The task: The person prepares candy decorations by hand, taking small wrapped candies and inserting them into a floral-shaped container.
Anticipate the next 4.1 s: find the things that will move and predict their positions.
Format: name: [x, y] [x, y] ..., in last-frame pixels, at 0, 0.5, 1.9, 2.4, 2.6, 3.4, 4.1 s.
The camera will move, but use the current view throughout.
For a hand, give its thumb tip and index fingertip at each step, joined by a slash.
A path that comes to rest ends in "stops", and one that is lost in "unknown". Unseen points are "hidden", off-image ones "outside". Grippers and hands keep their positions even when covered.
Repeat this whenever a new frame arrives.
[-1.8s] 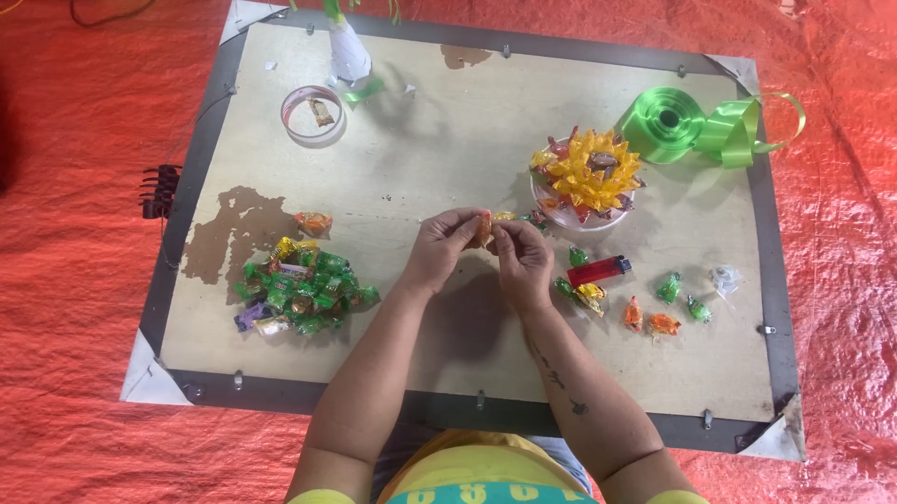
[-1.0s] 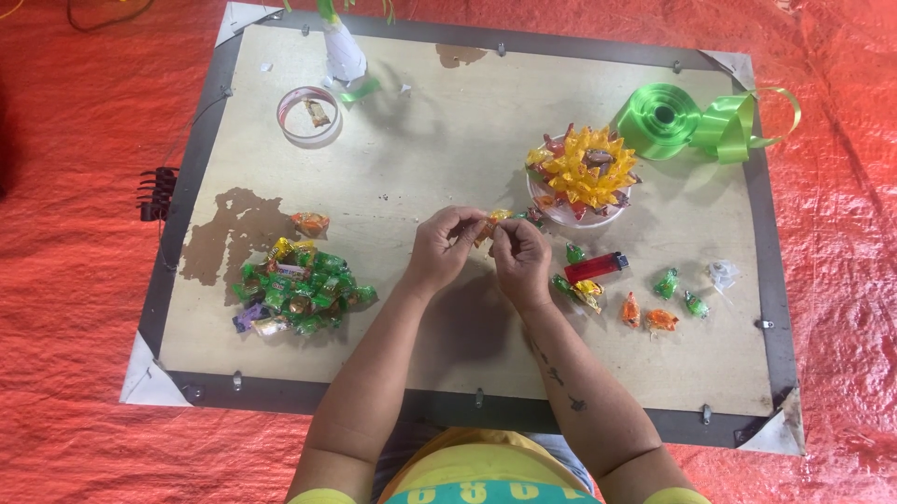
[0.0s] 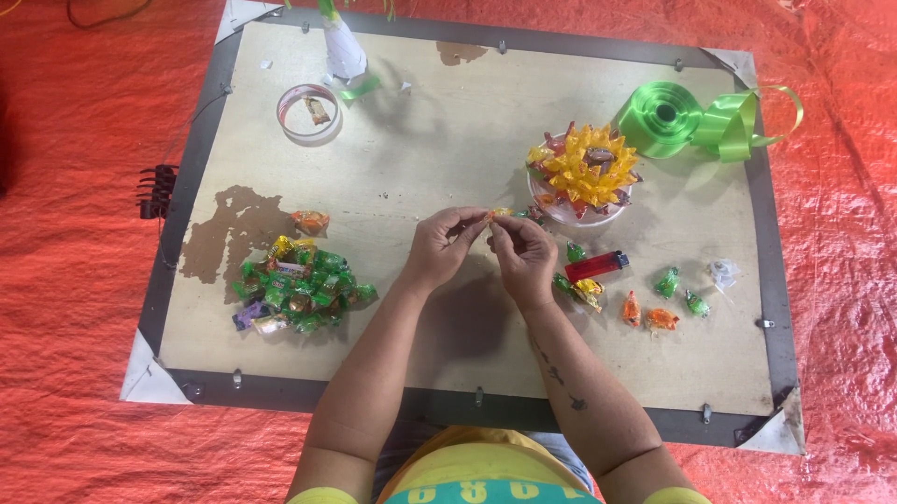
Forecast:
orange wrapped candy: [486, 220] [486, 218] [488, 228] [481, 236] [477, 234] [484, 220] [501, 231]
left hand: [484, 219]/[490, 213] [484, 218]/[484, 217] [486, 220]/[494, 221] [480, 219]/[491, 224] [474, 215]/[485, 219] [481, 215]/[485, 213] [498, 226]/[503, 228]
right hand: [497, 225]/[495, 220] [493, 225]/[493, 218] [497, 229]/[494, 231] [494, 236]/[493, 238] [505, 237]/[500, 238] [497, 224]/[502, 219] [514, 215]/[504, 228]

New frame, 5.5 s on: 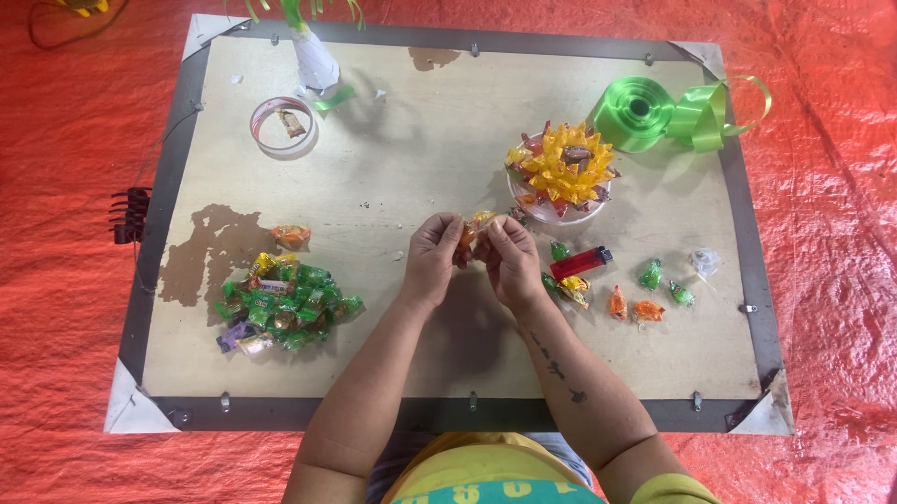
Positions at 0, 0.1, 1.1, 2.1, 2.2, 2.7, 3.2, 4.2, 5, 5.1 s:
orange wrapped candy: [468, 241] [470, 241] [469, 231] [453, 234] [452, 236] [444, 251] [448, 254] hidden [437, 243] [447, 229]
left hand: [463, 220]/[467, 229] [469, 223]/[473, 228] [469, 227]/[475, 227] [451, 217]/[463, 228] [453, 218]/[465, 226] [448, 218]/[460, 227] [442, 213]/[457, 228] [461, 231]/[461, 233] [434, 206]/[439, 230] [441, 219]/[450, 236]
right hand: [494, 219]/[482, 232] [498, 219]/[488, 228] [500, 216]/[485, 236] [475, 229]/[481, 229] [472, 231]/[479, 229] [489, 224]/[477, 232] [470, 234]/[466, 241] [467, 237]/[464, 240] [471, 240]/[463, 247] [457, 247]/[449, 245]

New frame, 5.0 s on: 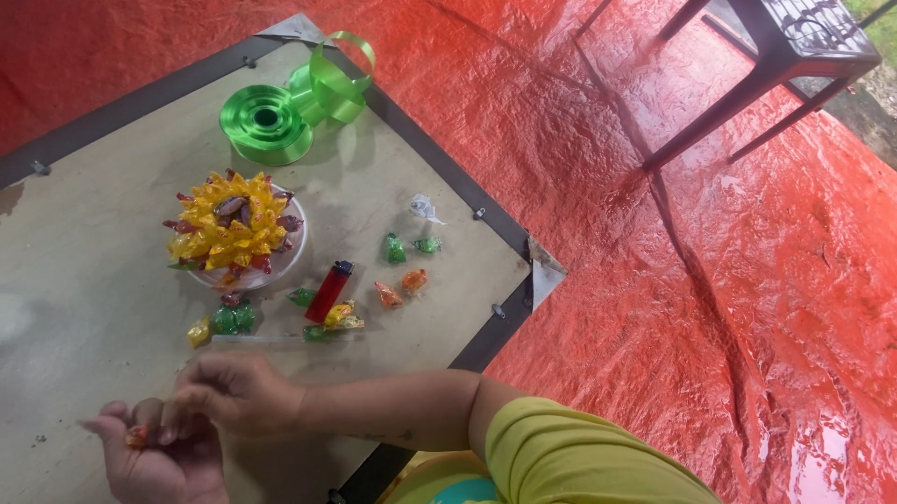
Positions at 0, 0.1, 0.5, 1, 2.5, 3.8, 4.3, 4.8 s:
orange wrapped candy: [136, 437] [130, 416] [174, 366] hidden [157, 418] [157, 409] [175, 384] [169, 390]
left hand: [89, 409]/[124, 423] [113, 413]/[139, 420] [182, 381]/[163, 362] [207, 385]/[189, 370] [176, 399]/[164, 389] [164, 402]/[166, 381] [161, 405]/[163, 378] [150, 399]/[164, 370]
right hand: [176, 396]/[179, 406] [177, 406]/[171, 409] [178, 379]/[165, 373] [188, 360]/[191, 387] [171, 382]/[160, 381] [183, 388]/[165, 389] [197, 366]/[184, 367] [198, 355]/[182, 364]

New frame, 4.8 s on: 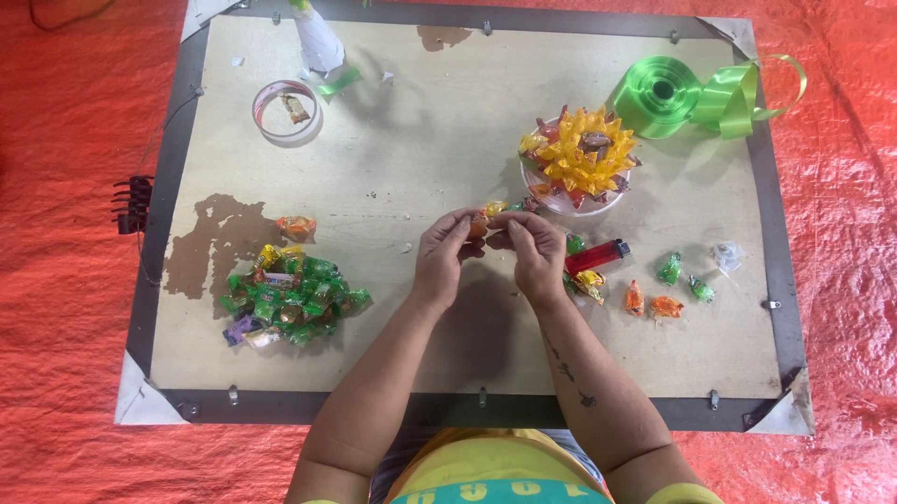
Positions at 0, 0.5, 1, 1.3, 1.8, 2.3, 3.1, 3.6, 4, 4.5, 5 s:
orange wrapped candy: [478, 225] [487, 230] [485, 228] [484, 226] [482, 224] [486, 217] [490, 222] [477, 210] [483, 212] [492, 215] [492, 213]
left hand: [467, 221]/[483, 211] [475, 226]/[486, 216] [502, 234]/[509, 225] [510, 240]/[510, 225] [467, 217]/[477, 217] [482, 222]/[486, 213] [474, 219]/[483, 210] [473, 213]/[480, 214] [475, 217]/[484, 213] [488, 232]/[488, 221] [479, 220]/[485, 219]
right hand: [514, 219]/[497, 216] [491, 223]/[487, 224] [509, 217]/[500, 235] [513, 215]/[503, 234] [512, 214]/[499, 225] [490, 220]/[489, 210] [508, 211]/[502, 211] [490, 223]/[490, 212] [488, 217]/[492, 205] [503, 216]/[498, 214] [507, 221]/[500, 223]

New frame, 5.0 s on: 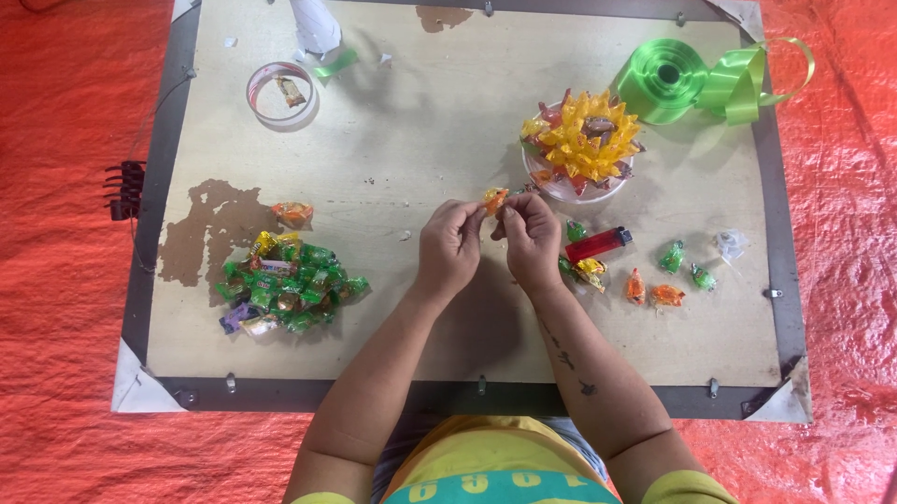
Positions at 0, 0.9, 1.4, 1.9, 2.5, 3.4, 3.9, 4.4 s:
orange wrapped candy: [495, 200] [484, 216] [494, 209] [493, 211] [469, 228] [466, 253] [475, 242] [477, 245]
left hand: [481, 207]/[488, 206] [470, 201]/[472, 229] [468, 196]/[476, 214] [486, 208]/[490, 209] [454, 206]/[469, 230] [440, 214]/[463, 242] [457, 231]/[474, 224] [472, 233]/[470, 231]
right hand: [510, 209]/[502, 210] [492, 211]/[489, 205] [513, 196]/[506, 216] [515, 195]/[502, 226] [482, 218]/[476, 246] [488, 250]/[479, 272] [487, 254]/[479, 273] [482, 265]/[484, 272]

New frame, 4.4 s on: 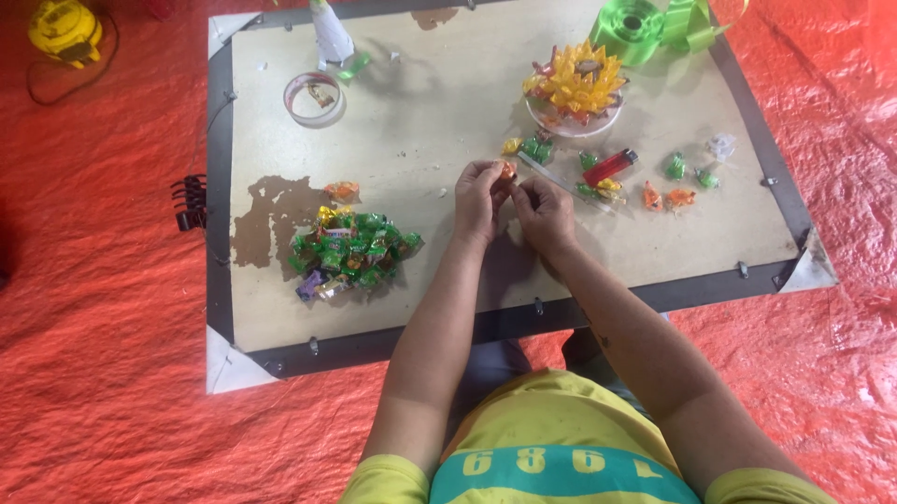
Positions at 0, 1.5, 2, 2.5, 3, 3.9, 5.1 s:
orange wrapped candy: [507, 172] [501, 147] [505, 134] [516, 140] [511, 145] [499, 144] [504, 140]
left hand: [501, 163]/[499, 163] [498, 143]/[497, 135] [505, 139]/[493, 122] [513, 143]/[517, 134] [508, 144]/[493, 126] [507, 147]/[509, 122] [501, 139]/[487, 128]
right hand: [516, 186]/[518, 195] [518, 134]/[513, 134] [516, 129]/[510, 129] [522, 142]/[515, 139] stops

